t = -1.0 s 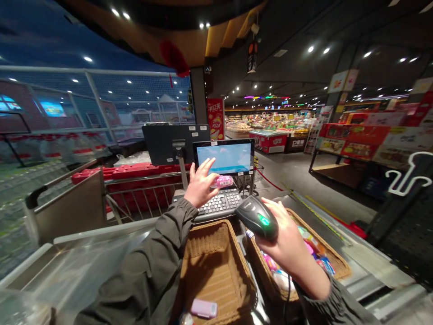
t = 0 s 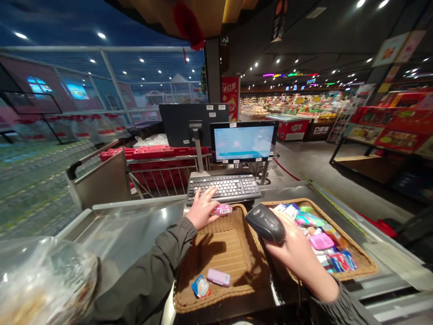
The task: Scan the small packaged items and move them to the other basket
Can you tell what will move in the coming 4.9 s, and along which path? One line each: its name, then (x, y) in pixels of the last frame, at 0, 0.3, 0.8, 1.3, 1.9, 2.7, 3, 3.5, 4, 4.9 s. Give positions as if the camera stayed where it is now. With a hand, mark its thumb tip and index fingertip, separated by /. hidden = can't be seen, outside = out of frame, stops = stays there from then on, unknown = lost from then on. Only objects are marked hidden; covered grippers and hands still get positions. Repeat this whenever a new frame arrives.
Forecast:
black handheld barcode scanner: (265, 223) (270, 226) (300, 232) (345, 224) (346, 214) (312, 204) (296, 200) (285, 197) (282, 196) (271, 210)
small shiny pink candy container: (223, 209) (229, 249) (241, 276) hidden hidden (236, 277) stops
white and blue stick packet: hidden hidden hidden hidden hidden (272, 180) (258, 168) (250, 167) (246, 171) (227, 263)
left hand: (217, 215)/(219, 208) (224, 257)/(227, 244) (238, 287)/(237, 276) (288, 235)/(282, 219) (288, 223)/(287, 218) (255, 189)/(255, 186) (242, 177)/(243, 175) (234, 174)/(234, 172) (231, 180)/(230, 178) (220, 257)/(222, 251)
right hand: (268, 238)/(263, 216) (271, 239)/(267, 218) (300, 246)/(299, 223) (341, 235)/(343, 220) (345, 222)/(343, 209) (312, 216)/(312, 196) (300, 214)/(294, 196) (286, 210)/(282, 194) (283, 211)/(279, 195) (275, 222)/(273, 204)

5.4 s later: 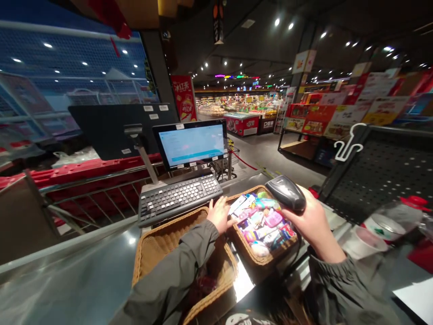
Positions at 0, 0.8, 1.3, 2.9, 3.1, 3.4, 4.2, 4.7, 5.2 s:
black handheld barcode scanner: (286, 193) (272, 183) (252, 186) (225, 218) (236, 212) (262, 200) (277, 187) (279, 186) (253, 185)
white and blue stick packet: (237, 206) (240, 202) (218, 174) (194, 252) (192, 278) hidden hidden hidden (186, 278)
white and blue stick packet: hidden hidden hidden hidden hidden (236, 212) (251, 199) (247, 189) (228, 168)
left hand: (237, 221)/(231, 210) (234, 210)/(233, 208) (207, 181)/(208, 181) (178, 267)/(180, 262) (186, 286)/(187, 273) (213, 246)/(211, 234) (248, 211)/(242, 207) (235, 198)/(236, 199) (212, 177)/(211, 180)
right hand: (282, 206)/(286, 186) (274, 192)/(272, 180) (254, 197)/(251, 180) (229, 229)/(224, 216) (238, 224)/(235, 208) (263, 211)/(263, 195) (277, 195)/(278, 182) (279, 195)/(280, 182) (255, 196)/(252, 183)

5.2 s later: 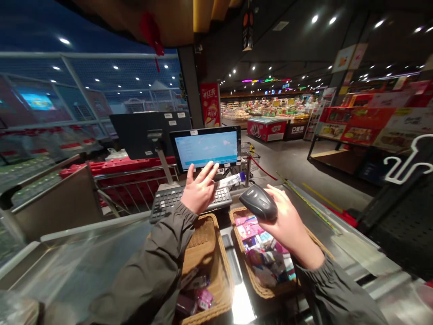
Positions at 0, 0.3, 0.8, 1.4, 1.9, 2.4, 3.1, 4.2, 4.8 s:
black handheld barcode scanner: (258, 202) (244, 207) (232, 214) (223, 224) (210, 237) (249, 228) (309, 199) (230, 197) (220, 209)
white and blue stick packet: (229, 181) (209, 185) (193, 189) (177, 216) (173, 259) (172, 264) (171, 275) stops
small yellow candy packet: hidden hidden hidden hidden hidden hidden hidden (201, 177) (189, 182)
left hand: (215, 187)/(215, 189) (199, 190)/(199, 193) (186, 196)/(187, 198) (174, 224)/(174, 224) (170, 265)/(175, 260) (203, 257)/(204, 242) (256, 218)/(256, 221) (192, 190)/(191, 196) (183, 196)/(182, 202)
right hand: (259, 215)/(258, 199) (245, 222)/(242, 205) (233, 229)/(230, 217) (223, 239)/(223, 223) (213, 253)/(210, 236) (249, 243)/(250, 222) (307, 213)/(311, 193) (232, 213)/(228, 195) (221, 224)/(218, 208)

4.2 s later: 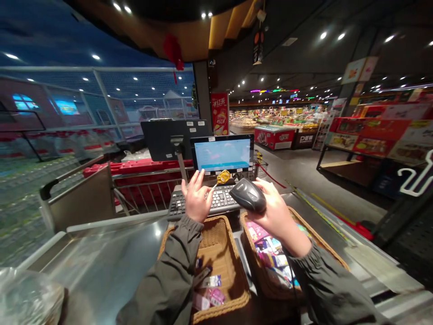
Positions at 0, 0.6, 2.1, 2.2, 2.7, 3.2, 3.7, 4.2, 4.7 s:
black handheld barcode scanner: (248, 196) (240, 206) (258, 220) (272, 215) (294, 210) (292, 208) (274, 201) (251, 207) (250, 212)
small yellow candy packet: (224, 177) (213, 181) (211, 279) stops
flat pink candy packet: (256, 231) (256, 231) (256, 231) (256, 231) (268, 223) (271, 215) (244, 184) (224, 192) (217, 197)
left hand: (212, 189)/(212, 194) (204, 194)/(203, 199) (207, 269)/(206, 268) (214, 262)/(213, 261) (263, 241)/(255, 226) (259, 229)/(255, 215) (229, 194)/(230, 181) (214, 199)/(216, 186) (209, 205)/(209, 191)
right hand: (250, 210)/(246, 194) (240, 220)/(237, 206) (260, 233)/(257, 214) (272, 226)/(271, 209) (294, 221)/(294, 203) (293, 219)/(293, 202) (272, 212)/(275, 195) (250, 220)/(250, 203) (250, 226)/(250, 211)

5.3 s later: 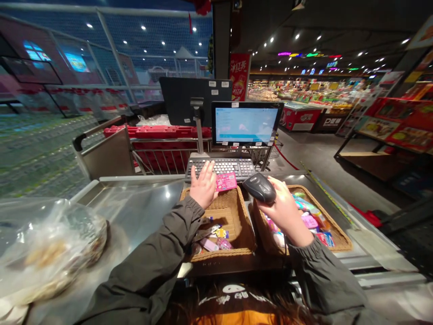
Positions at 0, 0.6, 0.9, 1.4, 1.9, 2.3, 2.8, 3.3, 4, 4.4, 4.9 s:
black handheld barcode scanner: (259, 188) (249, 194) (250, 195) (290, 194) (323, 191) (325, 191) (299, 185) (268, 178) (260, 183) (255, 188) (252, 193)
flat pink candy packet: (226, 181) (219, 217) (216, 229) stops
long pink candy stick: hidden hidden hidden hidden hidden (277, 199) (262, 173) (243, 160) (233, 166) (223, 184) (221, 220)
left hand: (217, 190)/(217, 178) (211, 222)/(214, 209) (208, 237)/(213, 220) (247, 213)/(245, 207) (289, 207)/(287, 202) (277, 194)/(276, 199) (250, 172)/(246, 176) (229, 163)/(227, 167) (218, 168)/(215, 172) (210, 183)/(208, 187) (209, 210)/(209, 217)
right hand: (259, 200)/(260, 186) (249, 206)/(249, 191) (251, 206)/(250, 193) (287, 205)/(292, 189) (318, 200)/(326, 187) (322, 200)/(328, 187) (297, 197)/(301, 182) (268, 190)/(267, 176) (259, 195)/(258, 182) (255, 199)/(255, 186) (252, 206)/(253, 192)

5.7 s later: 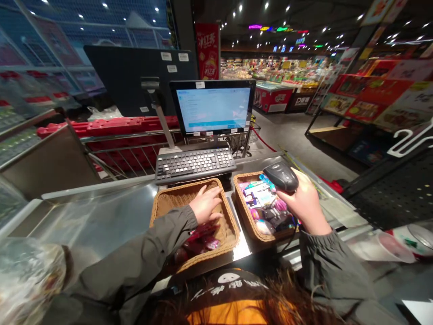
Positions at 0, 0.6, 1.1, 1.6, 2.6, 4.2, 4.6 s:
black handheld barcode scanner: (281, 176) (293, 171) (294, 168) (273, 162) (227, 178) (228, 204) (261, 199)
long blue candy stick: hidden (257, 182) (257, 180) (239, 144) (205, 155) hidden hidden
left hand: (221, 216)/(220, 205) (251, 182)/(247, 185) (249, 182)/(249, 182) (220, 152)/(219, 156) (184, 166)/(184, 169) unknown
right hand: (277, 188)/(283, 172) (290, 181)/(297, 168) (292, 179)/(297, 165) (271, 174)/(274, 157) (230, 192)/(226, 176) (232, 218)/(227, 204) (261, 211)/(262, 194)

